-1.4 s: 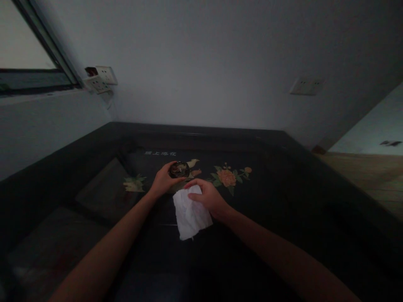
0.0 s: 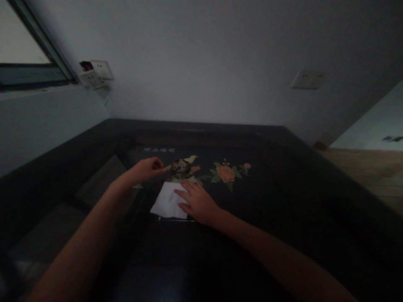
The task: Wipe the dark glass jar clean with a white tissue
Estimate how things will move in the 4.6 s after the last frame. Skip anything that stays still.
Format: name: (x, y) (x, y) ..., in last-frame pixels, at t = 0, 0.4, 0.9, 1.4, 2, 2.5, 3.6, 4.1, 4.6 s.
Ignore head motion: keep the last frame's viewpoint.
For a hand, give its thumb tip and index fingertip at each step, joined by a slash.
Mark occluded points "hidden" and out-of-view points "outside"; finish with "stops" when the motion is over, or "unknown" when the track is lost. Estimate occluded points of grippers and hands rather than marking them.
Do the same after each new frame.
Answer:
white tissue: (171, 201) (171, 201) (172, 200) (172, 201) (170, 198) (171, 199) (194, 198) stops
left hand: (167, 171)/(163, 169) (171, 192)/(169, 187) (165, 188)/(165, 179) (183, 176)/(178, 158) (184, 173)/(176, 158) (185, 172)/(178, 157) (185, 172)/(178, 156) (184, 167)/(185, 159) (195, 194)/(197, 184)
right hand: (178, 206)/(174, 192) (178, 211)/(174, 195) (178, 211)/(174, 195) (171, 212)/(174, 194) (162, 211)/(160, 200) (161, 212)/(160, 199) (232, 239)/(220, 234) stops

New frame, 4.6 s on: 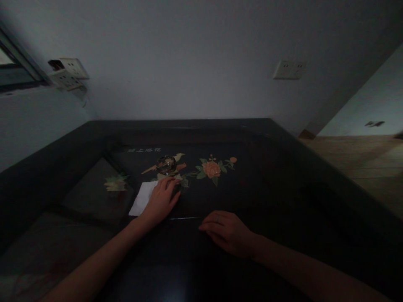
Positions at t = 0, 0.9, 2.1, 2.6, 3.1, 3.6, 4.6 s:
left hand: (178, 192)/(180, 182) (203, 231)/(199, 240) (206, 240)/(200, 247) (206, 240)/(201, 246) (206, 240)/(202, 246) (205, 239)/(201, 246) (203, 235)/(202, 241)
right hand: (208, 234)/(199, 232) (215, 216)/(207, 216) (209, 224)/(204, 223) stops

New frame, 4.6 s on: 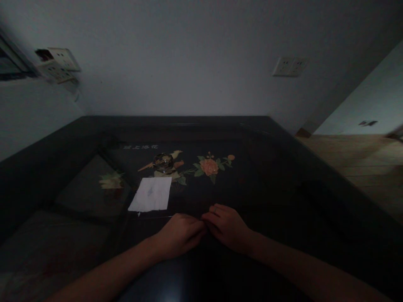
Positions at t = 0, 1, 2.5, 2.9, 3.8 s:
left hand: (201, 233)/(199, 238) (201, 228)/(200, 234) (201, 228)/(200, 234) (202, 228)/(200, 233) (181, 184)/(185, 189)
right hand: (206, 223)/(202, 220) (207, 224)/(202, 221) (207, 224)/(203, 221) (207, 224)/(203, 221) (202, 213)/(199, 213)

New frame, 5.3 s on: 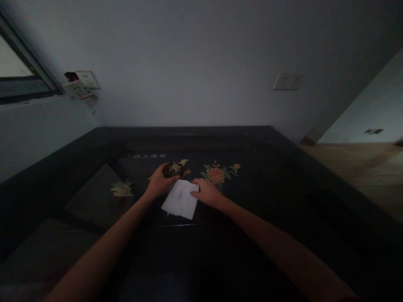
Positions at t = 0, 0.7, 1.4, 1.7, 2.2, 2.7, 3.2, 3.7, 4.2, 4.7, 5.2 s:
dark glass jar: (173, 173) (211, 188) (211, 191) (212, 191) (213, 191) (214, 191) (214, 193) (222, 187) (228, 187) (227, 188) (227, 192)
white tissue: (181, 200) (235, 183) (236, 180) (242, 178) (216, 198) (193, 173) (198, 183) (202, 179) (204, 177) (212, 183) (215, 188)
left hand: (178, 176)/(170, 165) (214, 200)/(208, 177) (213, 200)/(211, 179) (213, 197)/(212, 179) (213, 194)/(213, 187) (195, 183)/(194, 176) (202, 189)/(205, 188) (203, 187)/(206, 190) (204, 187)/(208, 186) (207, 195)/(215, 191) (209, 201)/(216, 195)
right hand: (192, 193)/(192, 191) (238, 182)/(239, 180) (244, 173)/(243, 171) (250, 169)/(250, 167) (228, 187)/(225, 184) (219, 204)/(221, 180) (211, 209)/(215, 181) (227, 199)/(220, 178) (240, 178)/(221, 177) (238, 180)/(218, 177) (237, 180)/(219, 179)

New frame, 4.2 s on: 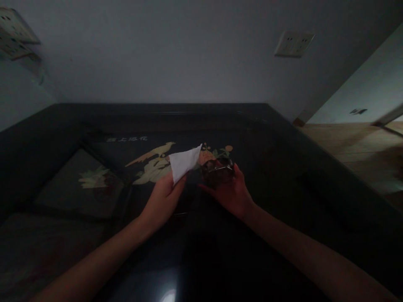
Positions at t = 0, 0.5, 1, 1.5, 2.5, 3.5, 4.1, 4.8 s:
dark glass jar: (218, 172) (216, 173) (217, 178) (211, 184) (208, 182) (204, 184) (209, 187) (207, 188)
white tissue: (184, 163) (194, 170) (200, 175) (202, 193) (207, 197) (201, 199) (200, 198) (207, 203)
left hand: (188, 174)/(194, 173) (192, 184)/(202, 178) (195, 190)/(203, 182) (203, 201)/(205, 205) (208, 210)/(213, 207) (202, 214)/(206, 216) (195, 211)/(203, 205) (210, 216)/(213, 214)
right hand: (232, 162)/(210, 161) (229, 164)/(206, 161) (229, 164)/(207, 163) (227, 165)/(200, 170) (224, 171)/(206, 168) (218, 177)/(204, 170) (222, 173)/(204, 173) (221, 175)/(204, 171)

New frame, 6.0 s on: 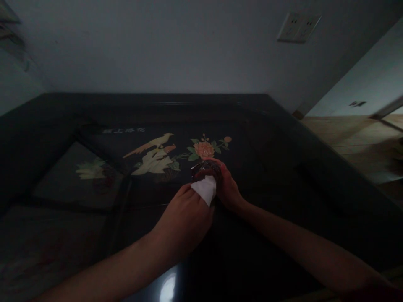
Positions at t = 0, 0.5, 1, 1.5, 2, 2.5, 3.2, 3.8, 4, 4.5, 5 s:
white tissue: (205, 189) (201, 188) (200, 183) (204, 187) (197, 182) (208, 192) (202, 183) (197, 182) (195, 183) (202, 181) (193, 178)
left hand: (209, 206)/(211, 195) (199, 201)/(205, 191) (200, 196)/(206, 186) (205, 200)/(208, 195) (195, 196)/(204, 185) (208, 204)/(214, 198) (195, 192)/(207, 184) (207, 201)/(210, 185) (211, 202)/(215, 188) (204, 209)/(220, 189) (193, 193)/(209, 183)

